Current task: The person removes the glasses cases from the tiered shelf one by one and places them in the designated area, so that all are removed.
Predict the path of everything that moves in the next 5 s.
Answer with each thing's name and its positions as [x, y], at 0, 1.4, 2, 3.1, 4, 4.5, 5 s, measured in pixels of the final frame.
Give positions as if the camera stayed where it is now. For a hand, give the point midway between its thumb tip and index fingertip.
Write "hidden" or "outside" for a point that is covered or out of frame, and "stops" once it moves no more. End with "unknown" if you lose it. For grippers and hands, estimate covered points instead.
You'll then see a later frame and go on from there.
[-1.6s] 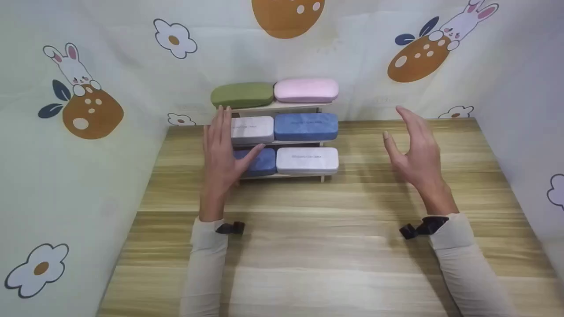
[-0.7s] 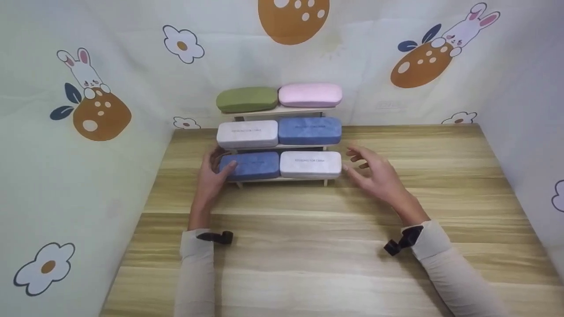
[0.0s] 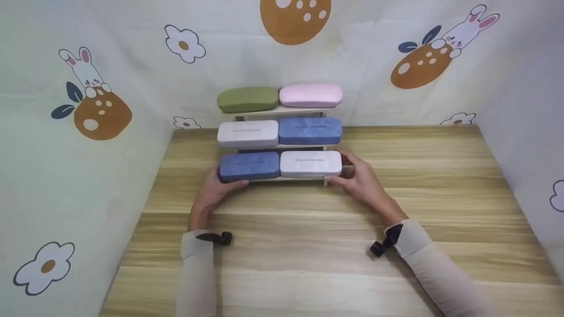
white glasses case: [310, 164] [316, 157] [350, 158] [364, 138] [363, 132] stops
right hand: [327, 167] [334, 160] [369, 161] [378, 141] [376, 135] [374, 134] [379, 131]

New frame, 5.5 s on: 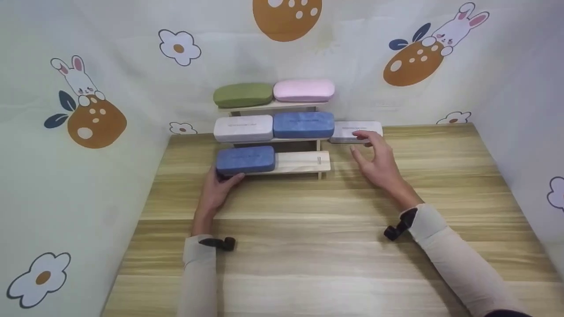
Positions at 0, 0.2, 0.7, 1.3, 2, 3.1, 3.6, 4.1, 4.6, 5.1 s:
blue glasses case: [245, 159] [245, 159] [245, 159] [245, 159] [246, 160] [251, 158] [275, 155] [300, 161] [321, 160] [345, 156]
right hand: [349, 143] [332, 150] [303, 156] [279, 161] [263, 159] [266, 157] [291, 156] [317, 161] [339, 161] [362, 158]

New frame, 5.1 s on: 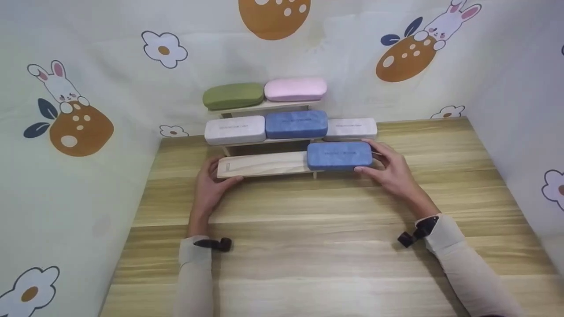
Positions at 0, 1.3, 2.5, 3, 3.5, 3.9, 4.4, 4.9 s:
blue glasses case: [339, 155] [399, 135] [408, 131] [406, 126] stops
right hand: [357, 157] [416, 137] [426, 133] [424, 127] [422, 126] [421, 126] [406, 116] [366, 119]

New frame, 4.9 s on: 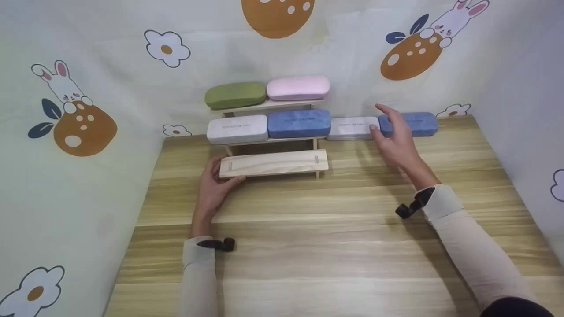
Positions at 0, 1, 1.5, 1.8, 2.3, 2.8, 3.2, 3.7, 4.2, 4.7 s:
blue glasses case: [299, 123] [299, 123] [299, 123] [299, 123] [301, 124] [308, 130] [317, 133] [331, 134] [348, 136] [364, 139]
right hand: [370, 118] [323, 126] [318, 124] [318, 124] [321, 126] [328, 133] [335, 137] [354, 135] [371, 138] [387, 142]

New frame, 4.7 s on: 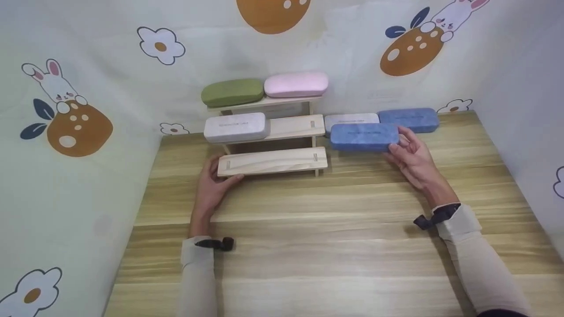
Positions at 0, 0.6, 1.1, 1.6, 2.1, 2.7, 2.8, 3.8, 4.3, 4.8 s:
right hand: [387, 139] [379, 144] [376, 144] [375, 145] [375, 143] [374, 143] [375, 142] [336, 133] [310, 132] [291, 130]

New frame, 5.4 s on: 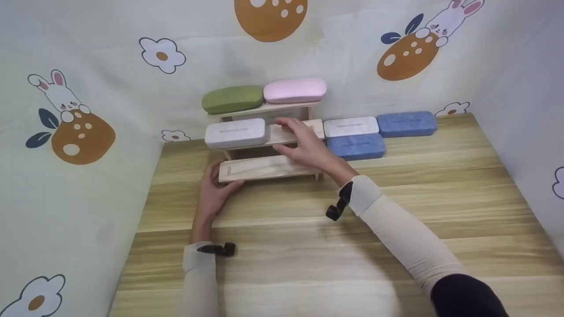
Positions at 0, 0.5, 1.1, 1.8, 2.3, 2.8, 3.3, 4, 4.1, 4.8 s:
white glasses case: [236, 133] [236, 133] [236, 134] [236, 136] [240, 137] [254, 135] [279, 139] [308, 139] [314, 138] [349, 135]
right hand: [271, 136] [261, 132] [253, 134] [251, 139] [256, 138] [274, 136] [301, 140] [332, 136] [338, 135] [374, 134]

